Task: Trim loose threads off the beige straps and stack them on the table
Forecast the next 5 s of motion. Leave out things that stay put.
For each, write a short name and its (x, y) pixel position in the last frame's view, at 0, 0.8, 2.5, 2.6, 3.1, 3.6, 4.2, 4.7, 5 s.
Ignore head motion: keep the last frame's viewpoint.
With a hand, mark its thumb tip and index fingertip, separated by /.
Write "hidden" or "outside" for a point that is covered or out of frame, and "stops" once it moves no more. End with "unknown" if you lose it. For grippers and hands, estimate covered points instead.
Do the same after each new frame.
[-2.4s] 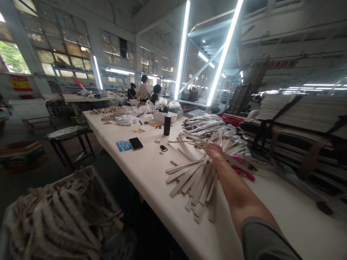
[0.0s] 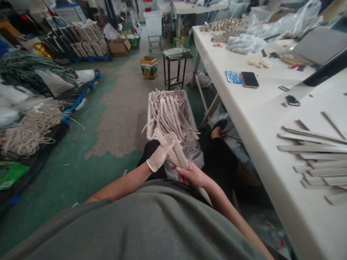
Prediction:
bunch of beige straps: (178, 154) (193, 160) (220, 153) (220, 152) (218, 152) (207, 151) (214, 133) (243, 125) (222, 133)
clear plastic sleeve: hidden hidden hidden hidden hidden (186, 148) (192, 150) (206, 141) (196, 138)
left hand: (174, 142)/(180, 144) (184, 152)/(189, 158) unknown
right hand: (175, 169)/(171, 171) (190, 163)/(186, 174) (215, 153)/(210, 158) (215, 153)/(210, 158) (211, 152)/(207, 156) (202, 153)/(196, 155) (203, 133)/(198, 135) (224, 127)/(218, 129) (210, 136)/(203, 140)

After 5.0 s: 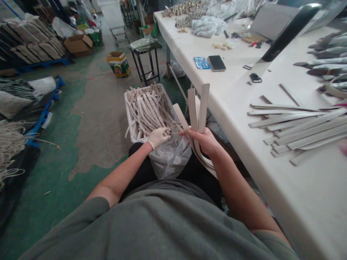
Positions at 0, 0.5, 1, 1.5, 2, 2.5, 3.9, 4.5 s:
bunch of beige straps: (197, 124) (194, 128) (199, 130) (199, 131) (173, 150) (180, 149) (171, 155) (171, 155)
clear plastic sleeve: (176, 133) (193, 152) (170, 150) (85, 117) (146, 155) (55, 131) (142, 153) (142, 154)
beige strap: hidden (179, 136) (187, 137) (185, 125) (160, 162) (165, 160) (160, 165) (161, 165)
left hand: (173, 139)/(171, 134) (175, 137)/(178, 153) (145, 167)/(150, 168) (51, 101)/(61, 95) (133, 150)/(135, 149) (75, 134)/(80, 127) (143, 152)/(147, 155) (142, 151)/(144, 153)
right hand: (186, 130)/(182, 134) (191, 142)/(194, 151) (196, 140)/(200, 150) (187, 131)/(186, 135) (168, 164)/(175, 170) (172, 162)/(178, 168) (170, 166)/(176, 175) (171, 167)/(176, 174)

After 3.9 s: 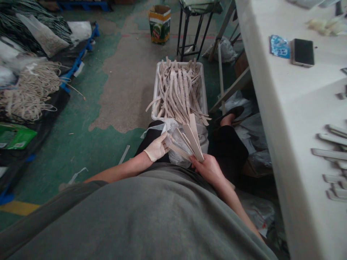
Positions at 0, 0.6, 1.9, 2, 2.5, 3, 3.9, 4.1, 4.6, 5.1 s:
bunch of beige straps: (195, 146) (194, 146) (178, 134) (181, 135) (185, 142) (184, 139) (191, 140) (190, 143) (192, 147) (192, 145)
clear plastic sleeve: (164, 132) (164, 134) (153, 137) (154, 136) (153, 127) (157, 127) (155, 133) (157, 137) (159, 138) (157, 135)
beige strap: (180, 151) (181, 151) (166, 141) (165, 142) (166, 142) (170, 142) (173, 144) (174, 147) (175, 148) (174, 146)
left hand: (166, 132)/(169, 136) (165, 131)/(166, 133) (168, 139)/(170, 141) (169, 144)/(172, 141) (162, 135)/(162, 138) (167, 137)/(167, 139) (166, 136)/(165, 138) (171, 143)/(171, 146) (164, 138)/(168, 142) (167, 136)/(170, 141)
right hand: (190, 156)/(194, 167) (191, 157)/(193, 165) (172, 145)/(175, 152) (173, 144)/(176, 152) (175, 154)/(175, 155) (177, 149)/(180, 161) (183, 149)/(188, 161) (185, 154)/(191, 164) (190, 157)/(197, 170) (185, 154)/(191, 165)

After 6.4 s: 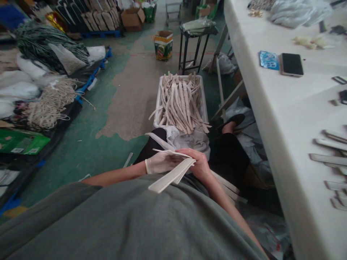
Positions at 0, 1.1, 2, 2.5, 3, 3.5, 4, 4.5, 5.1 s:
bunch of beige straps: (184, 168) (228, 128) (258, 174) (218, 116) (238, 156) (226, 141) (206, 113) (228, 106) (225, 101)
clear plastic sleeve: (162, 142) (190, 159) (189, 150) hidden hidden hidden hidden hidden hidden
beige strap: (168, 147) (192, 156) (196, 155) hidden hidden hidden hidden hidden hidden
clear plastic sleeve: hidden hidden hidden hidden hidden (194, 135) (193, 141) (203, 139) (201, 139)
right hand: (179, 159)/(176, 155) (212, 129)/(202, 129) (232, 175)/(230, 171) (211, 125)/(210, 126) (228, 159)/(227, 157) (214, 148)/(211, 152) (194, 128)/(196, 130) (213, 119)/(212, 122) (211, 114)/(210, 117)

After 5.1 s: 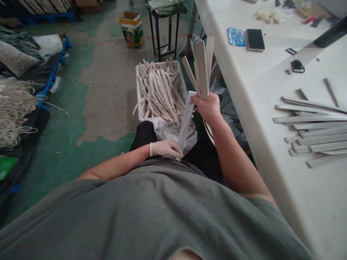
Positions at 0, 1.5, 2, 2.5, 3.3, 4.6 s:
bunch of beige straps: (202, 81) (171, 138) (170, 131) (173, 128) (176, 129) (196, 131)
clear plastic sleeve: (186, 123) (144, 135) (141, 133) (140, 133) (141, 131) (158, 144)
beige strap: (190, 74) (163, 141) (163, 140) (162, 139) (164, 137) (166, 146)
left hand: (183, 158)/(182, 159) (155, 132)/(155, 137) (152, 134)/(152, 136) (151, 132)/(153, 134) (156, 130)/(160, 132) (144, 130)/(153, 132)
right hand: (192, 97)/(191, 100) (172, 147)/(176, 155) (173, 141)/(176, 150) (169, 139)/(175, 147) (172, 140)/(177, 148) (182, 147)/(180, 148)

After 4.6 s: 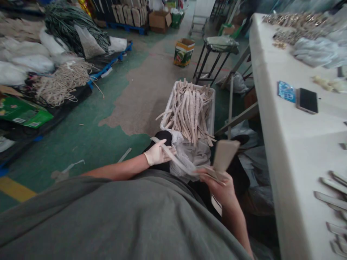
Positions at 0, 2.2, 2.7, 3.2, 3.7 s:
bunch of beige straps: (221, 166) (237, 169) (228, 155) (231, 167) (234, 166)
clear plastic sleeve: (175, 159) (196, 130) hidden hidden hidden
beige strap: (182, 165) (197, 136) hidden hidden hidden
left hand: (165, 139)/(173, 145) (196, 101)/(194, 109) (199, 128)/(193, 133) (184, 153)/(182, 150) (187, 141)/(185, 142)
right hand: (201, 175)/(197, 175) (225, 164)/(222, 163) (229, 163)/(227, 162) (235, 175)/(232, 170) (237, 172)/(232, 171)

